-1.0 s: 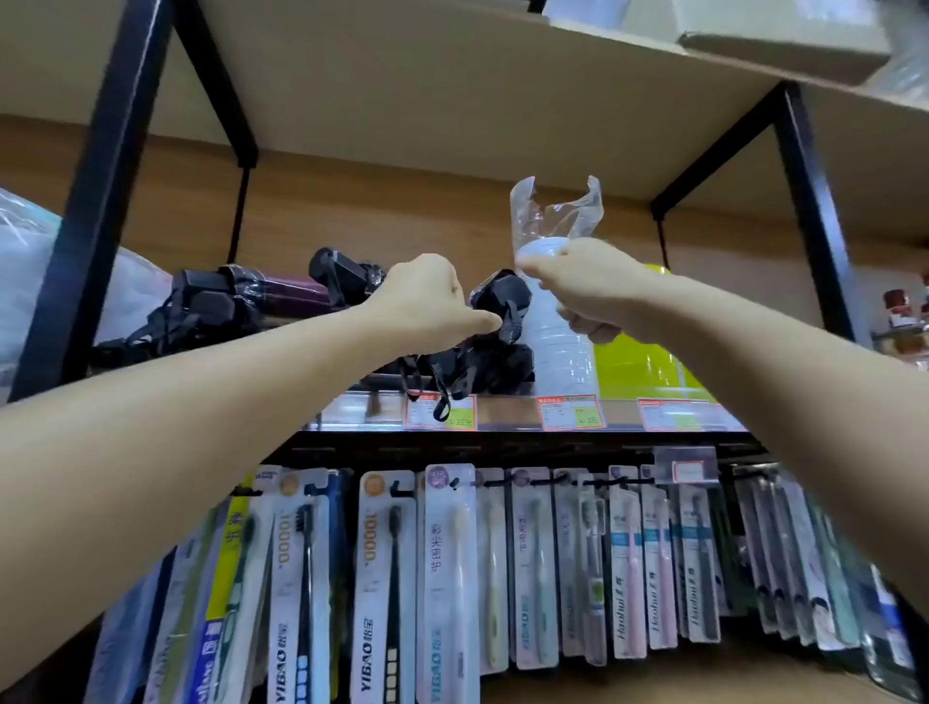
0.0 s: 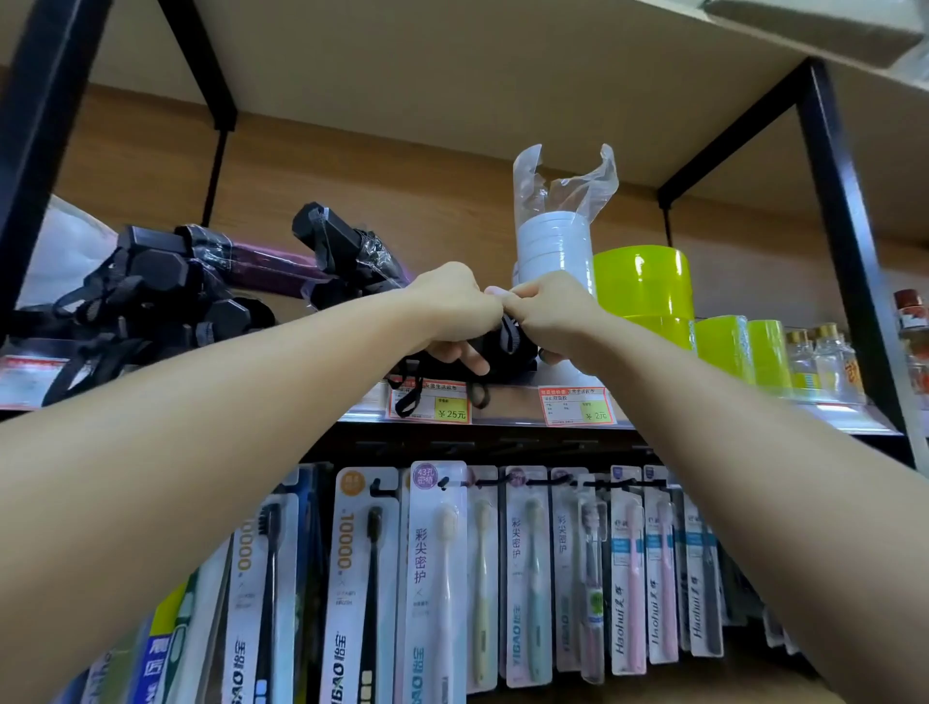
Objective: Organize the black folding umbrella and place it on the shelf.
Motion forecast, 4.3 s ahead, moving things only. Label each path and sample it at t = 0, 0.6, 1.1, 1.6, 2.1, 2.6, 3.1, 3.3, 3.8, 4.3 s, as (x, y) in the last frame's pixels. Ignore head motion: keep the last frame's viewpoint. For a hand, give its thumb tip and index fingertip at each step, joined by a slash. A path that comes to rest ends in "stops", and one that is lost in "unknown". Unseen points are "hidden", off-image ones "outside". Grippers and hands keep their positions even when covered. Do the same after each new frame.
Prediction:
black folding umbrella: (345, 251) (345, 251) (354, 246) (388, 232) (464, 253) (458, 272) (451, 294) stops
left hand: (480, 310)/(485, 326) (447, 282)/(450, 266) (376, 284)/(344, 219) (394, 269)/(393, 235) (454, 282)/(457, 244) (448, 296)/(448, 261) (450, 298)/(434, 285) (444, 296)/(435, 289) (397, 308)/(433, 283) (441, 327)/(433, 307)
right hand: (488, 285)/(509, 329) (499, 255)/(496, 263) (384, 267)/(375, 231) (393, 264)/(389, 227) (478, 282)/(480, 258) (457, 286)/(449, 262) (455, 294)/(438, 285) (456, 302)/(438, 291) (447, 320)/(428, 295) (436, 305)/(456, 294)

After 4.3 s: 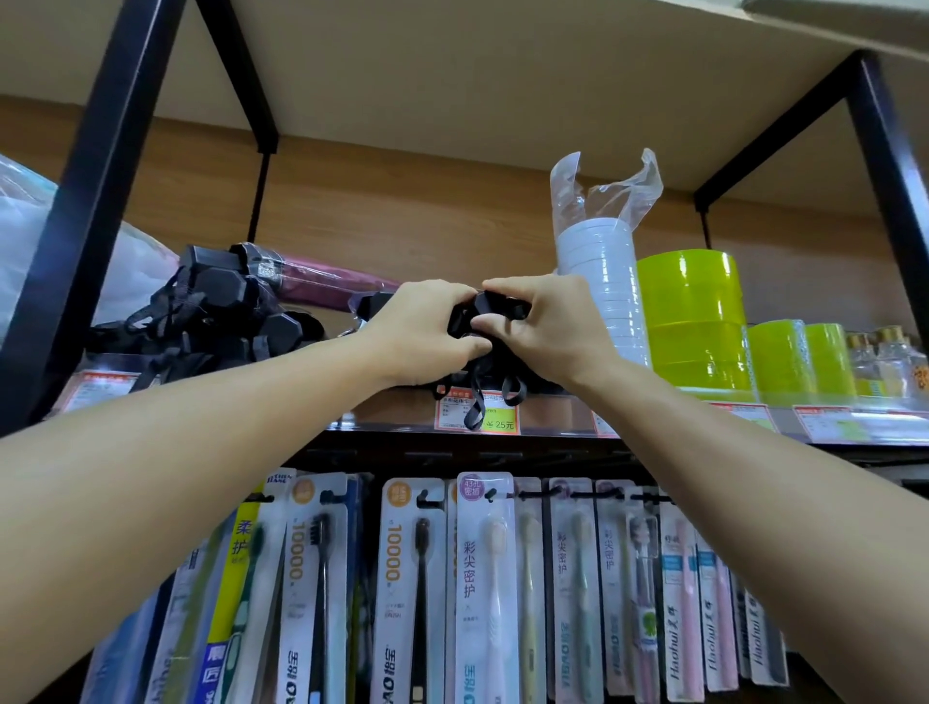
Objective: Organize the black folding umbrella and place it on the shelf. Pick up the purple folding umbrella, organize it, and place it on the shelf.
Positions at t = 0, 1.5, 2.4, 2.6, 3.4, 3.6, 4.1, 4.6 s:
black folding umbrella: (493, 309) (480, 308) (481, 294) stops
purple folding umbrella: (308, 282) (308, 282) (302, 279) (294, 252) (343, 238) (355, 251) (354, 265) (348, 290)
left hand: (486, 336)/(477, 317) (368, 249)/(390, 243) (287, 292)/(258, 274) (286, 258)/(263, 242) (338, 254)/(331, 208) (339, 272)/(337, 232) (330, 290)/(343, 254) (347, 304)/(340, 281)
right hand: (481, 315)/(499, 304) (497, 289)/(485, 281) (314, 280)/(308, 270) (290, 276)/(296, 249) (331, 281)/(336, 264) (352, 281)/(348, 268) (354, 270)/(346, 277) (346, 282)/(338, 287)

